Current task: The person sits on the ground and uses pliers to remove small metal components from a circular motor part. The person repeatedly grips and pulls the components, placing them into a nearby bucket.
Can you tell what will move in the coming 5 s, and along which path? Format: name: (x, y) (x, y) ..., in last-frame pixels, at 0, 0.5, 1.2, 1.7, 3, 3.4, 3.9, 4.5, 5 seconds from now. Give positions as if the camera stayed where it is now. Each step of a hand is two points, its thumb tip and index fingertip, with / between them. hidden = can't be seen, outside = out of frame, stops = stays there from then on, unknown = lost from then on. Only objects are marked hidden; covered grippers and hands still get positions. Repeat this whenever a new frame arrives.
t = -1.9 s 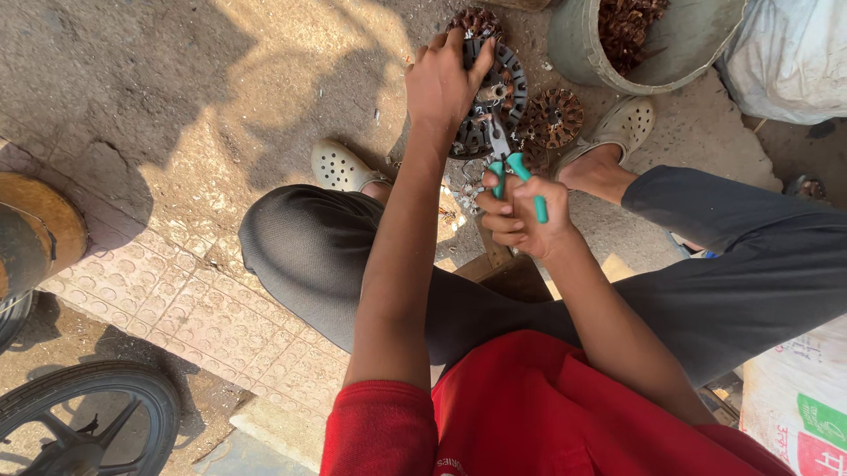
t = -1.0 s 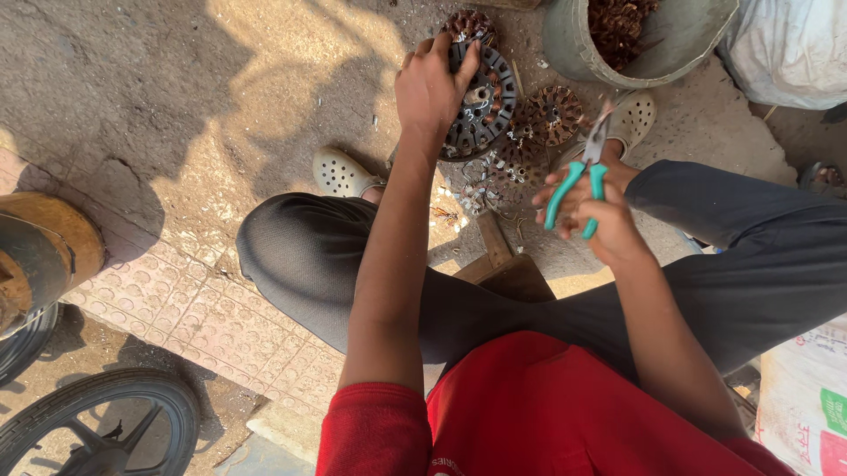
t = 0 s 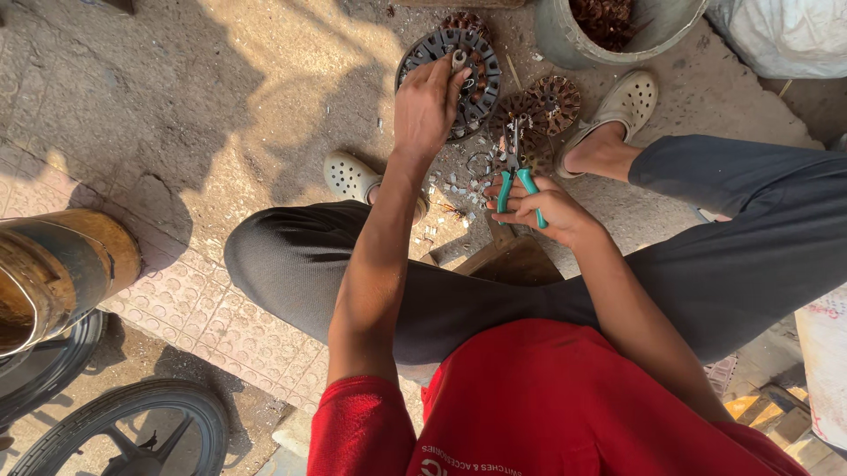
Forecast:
teal-handled pliers: (513, 168) (510, 171) (470, 177) (487, 184) (540, 137) (474, 160) (485, 152) (496, 137) (528, 136)
round slotted motor stator with shaft: (451, 82) (472, 56) (442, 65) (453, 86) (443, 90) (446, 97) (454, 96) (463, 95) (466, 96)
left hand: (465, 70)/(452, 59) (400, 12)/(429, 20) (378, 25)/(418, 34) (388, 35)/(419, 51) (443, 84)/(434, 62) (409, 92)/(416, 76) unknown
right hand: (519, 211)/(494, 180) (520, 223)/(484, 181) (480, 225)/(453, 183) (488, 216)/(472, 191) (538, 155)/(528, 145) (477, 201)/(474, 154) (512, 185)/(486, 163) (518, 161)/(498, 154) (551, 154)/(525, 144)

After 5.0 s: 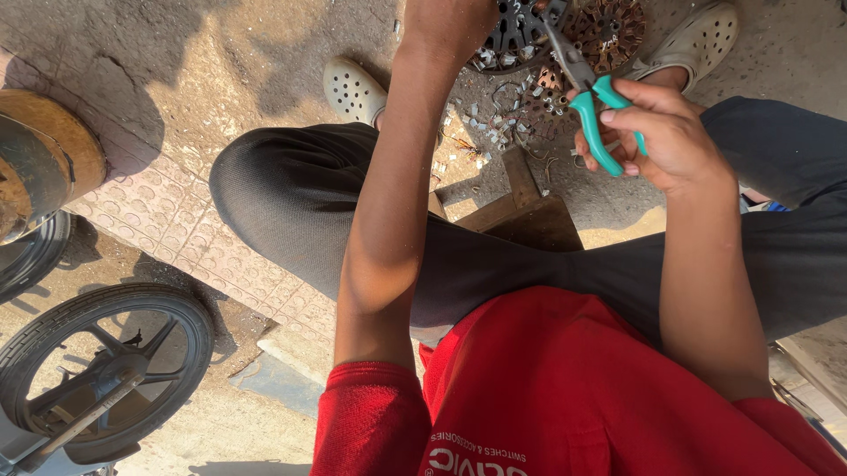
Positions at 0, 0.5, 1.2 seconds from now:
teal-handled pliers: (586, 87) (624, 90) (627, 111)
right hand: (610, 116)/(578, 97) (628, 139)/(611, 105) (627, 156)/(614, 127)

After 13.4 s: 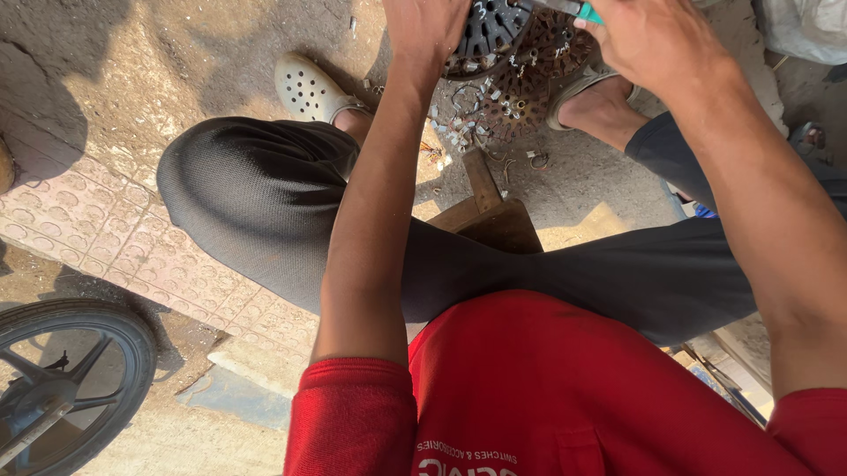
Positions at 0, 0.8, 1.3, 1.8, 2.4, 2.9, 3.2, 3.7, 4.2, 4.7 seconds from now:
teal-handled pliers: hidden (509, 122) (514, 112) (556, 115) (557, 81) (526, 104) (538, 85) (547, 84) (532, 83) (507, 111)
round slotted motor stator with shaft: hidden (481, 41) (474, 38) (465, 36) (449, 31) (461, 30) (468, 26) (477, 32) (474, 29) (476, 35)
small copper coil piece: hidden (496, 69) (491, 43) (564, 71) hidden hidden hidden hidden hidden hidden
small copper coil piece: hidden hidden hidden hidden hidden (498, 48) (498, 48) (503, 53) (492, 51) (491, 65)

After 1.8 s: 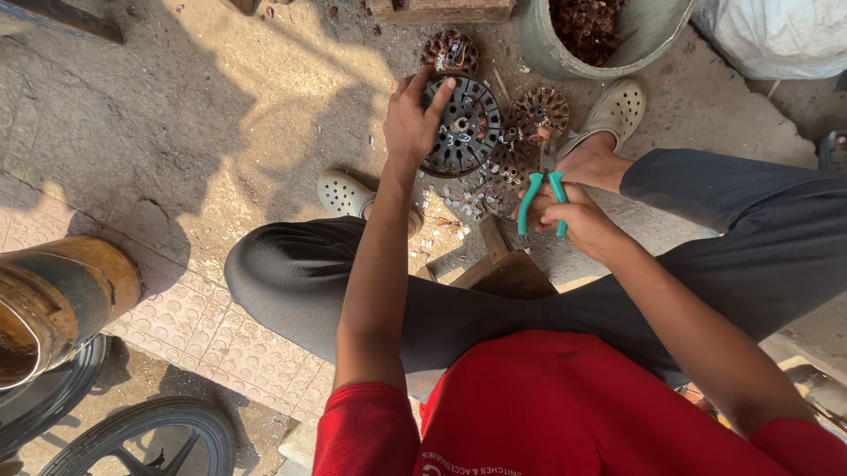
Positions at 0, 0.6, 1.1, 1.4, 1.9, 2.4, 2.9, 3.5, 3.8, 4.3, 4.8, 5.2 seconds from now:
teal-handled pliers: (547, 169) (558, 144) (523, 166) (529, 149) (533, 147) (523, 149) (504, 175) (520, 172) (550, 139) (622, 77) (552, 151) (501, 181)
small copper coil piece: hidden hidden (482, 128) (482, 128) (487, 131) (482, 132) (481, 142) (472, 164) (549, 86) (636, 9) hidden hidden
left hand: (450, 84)/(429, 68) (420, 83)/(402, 73) (425, 81)/(413, 72) (430, 80)/(416, 65) (440, 81)/(423, 67) (442, 76)/(425, 63) (453, 80)/(434, 63) (450, 75)/(432, 64) (449, 74)/(432, 62) (440, 75)/(422, 67) (431, 80)/(409, 68) (440, 75)/(416, 64)
right hand: (542, 213)/(522, 187) (554, 175)/(545, 157) (542, 192)/(533, 171) (551, 173)/(549, 165) (552, 153)/(539, 129) (519, 178)/(543, 163) (507, 185)/(494, 205) (533, 174)/(524, 150) (536, 181)/(517, 156) (606, 130)/(594, 85) (548, 180)/(532, 164) (501, 199)/(483, 199)

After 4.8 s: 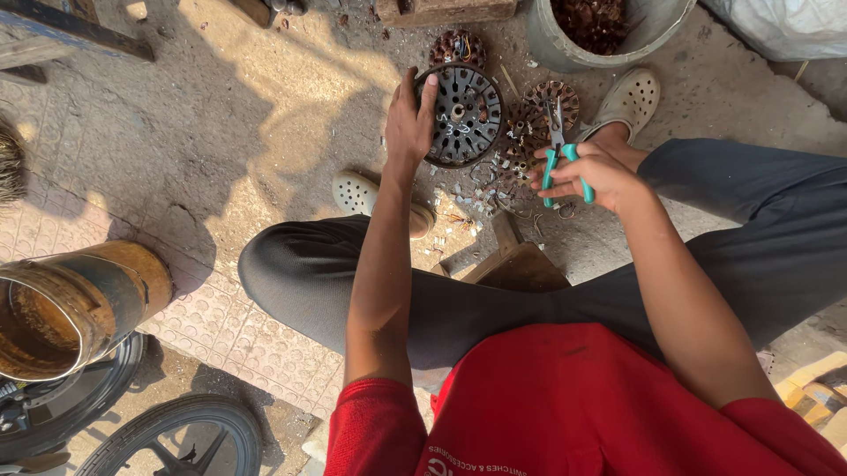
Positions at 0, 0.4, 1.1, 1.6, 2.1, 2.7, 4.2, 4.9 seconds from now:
teal-handled pliers: (559, 145) (503, 176) (516, 174) (505, 175) (495, 170) (587, 112) (513, 222) (501, 170)
round slotted motor stator with shaft: (458, 115) (462, 113) (470, 108) (472, 109) (476, 120) (474, 114) (465, 105) (463, 108)
left hand: (430, 77)/(411, 67) (439, 71)/(418, 63) (448, 69)/(430, 54) (452, 73)/(435, 57) (452, 84)/(443, 84) (448, 75)/(444, 64) (480, 96)/(472, 85) (444, 71)/(434, 48)
right hand: (555, 175)/(539, 160) (504, 194)/(487, 195) (511, 191)/(505, 195) (501, 202)/(496, 149) (506, 190)/(487, 145) (569, 144)/(577, 81) (524, 261)/(502, 217) (502, 202)/(496, 147)

